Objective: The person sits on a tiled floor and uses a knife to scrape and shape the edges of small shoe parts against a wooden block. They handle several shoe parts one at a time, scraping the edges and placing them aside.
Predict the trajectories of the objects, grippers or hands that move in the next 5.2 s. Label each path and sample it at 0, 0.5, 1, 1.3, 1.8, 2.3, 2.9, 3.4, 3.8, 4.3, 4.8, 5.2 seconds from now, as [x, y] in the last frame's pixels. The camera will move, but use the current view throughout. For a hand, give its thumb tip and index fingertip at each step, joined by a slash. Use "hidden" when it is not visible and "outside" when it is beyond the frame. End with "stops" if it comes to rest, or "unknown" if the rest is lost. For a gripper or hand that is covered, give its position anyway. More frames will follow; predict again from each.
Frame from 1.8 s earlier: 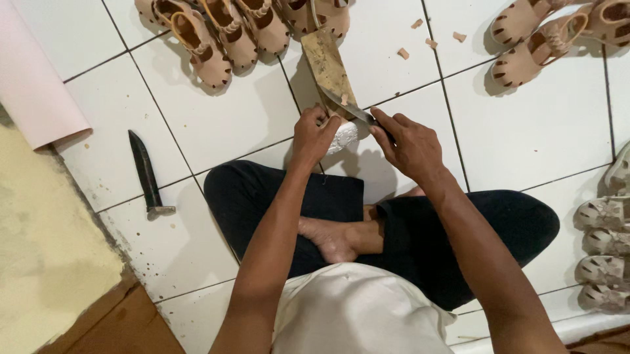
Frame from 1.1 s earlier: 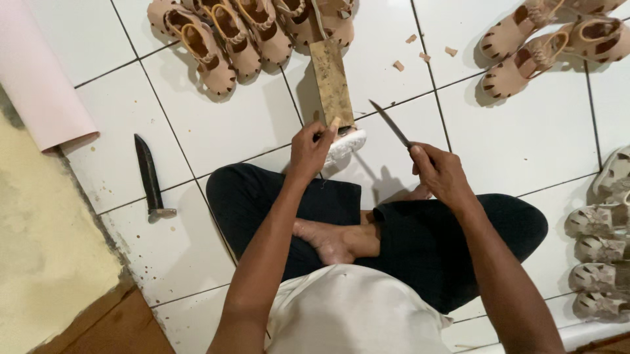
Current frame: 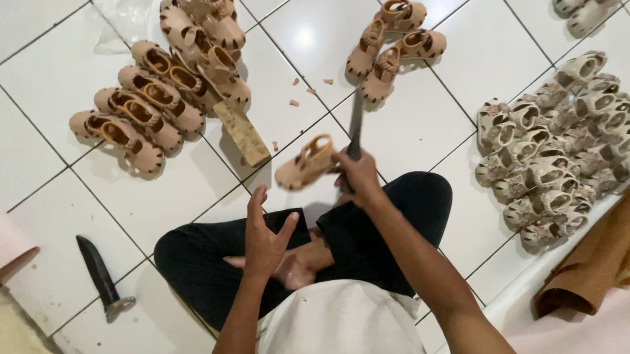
steel knife with black handle: [354, 138] [348, 138] [331, 140] [332, 143] [327, 140] [305, 133] [309, 141] [306, 130] [286, 153] [323, 126] [346, 145] [331, 179]
tan child's sandal with white sole: [307, 165] [394, 30] stops
tan child's sandal with white sole: [224, 79] [224, 79] [224, 79] [214, 64] [177, 55] [251, 164] [252, 181] [267, 193] [270, 188] [281, 186] [285, 197] [282, 195]
left hand: [295, 215]/[263, 187] [272, 204]/[257, 190] [216, 106]/[204, 92] [228, 74]/[225, 50] [168, 72]/[160, 62] [219, 173]/[200, 151] [245, 173]/[252, 159] [264, 181]/[244, 151] [276, 174]/[282, 168] [285, 176]/[291, 176] [281, 182]/[284, 185] [285, 180]/[287, 183]
right hand: [333, 152]/[338, 155] [340, 155]/[340, 160] [328, 162]/[333, 169] [328, 164]/[330, 168] [322, 162]/[326, 167] [290, 164]/[297, 170] [293, 187]/[307, 182] [286, 174]/[301, 159] [285, 179]/[292, 163] [303, 157]/[303, 155] [316, 184]/[321, 171] [312, 181]/[313, 169]

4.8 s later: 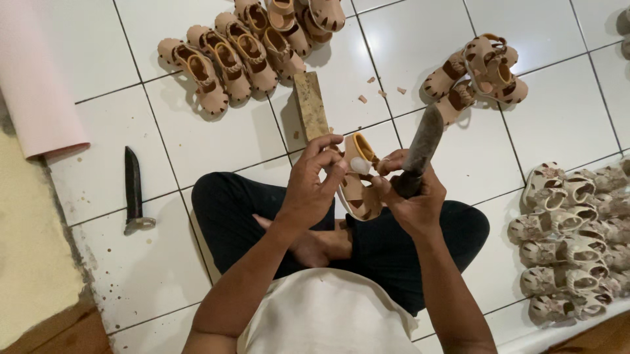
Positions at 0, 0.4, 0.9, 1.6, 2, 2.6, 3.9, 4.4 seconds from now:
steel knife with black handle: [420, 152] [394, 179] [359, 202] [399, 136] [433, 122] [397, 133] [407, 118] [401, 122]
tan child's sandal with white sole: [358, 177] [358, 174] [358, 176] [360, 182] [351, 176] [337, 177] [355, 156] [355, 157]
left hand: [346, 164]/[345, 169] [351, 164]/[349, 168] [353, 168]/[350, 174] [358, 176]/[353, 169] [330, 158]/[340, 146] [310, 155]/[330, 146] [350, 173]/[345, 163] [349, 170]/[343, 166]
right hand: [376, 179]/[387, 168] [374, 175]/[382, 163] [368, 184]/[369, 173] [371, 175]/[374, 162] [400, 159]/[399, 160] [364, 173]/[374, 177] [361, 161]/[377, 165] [360, 163]/[376, 165]

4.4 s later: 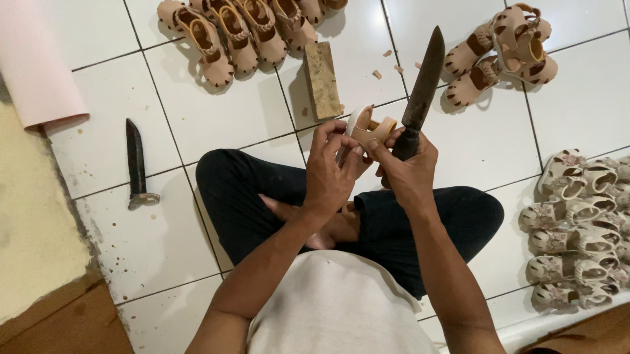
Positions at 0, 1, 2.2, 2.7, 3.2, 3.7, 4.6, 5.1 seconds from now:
steel knife with black handle: [420, 98] [342, 101] [352, 130] [351, 129] [354, 131] [352, 129] [348, 123] [349, 123]
tan child's sandal with white sole: [368, 136] [318, 126] stops
left hand: [361, 149]/[354, 145] [319, 118]/[320, 118] [323, 114]/[312, 100] [330, 117]/[305, 93] [326, 122]/[306, 90] stops
right hand: [372, 142]/[389, 145] [331, 128]/[341, 127] [368, 140]/[368, 140] [363, 143]/[369, 132] [367, 145]/[371, 134] [367, 144]/[372, 129] [363, 140]/[367, 125] [364, 139]/[368, 124]

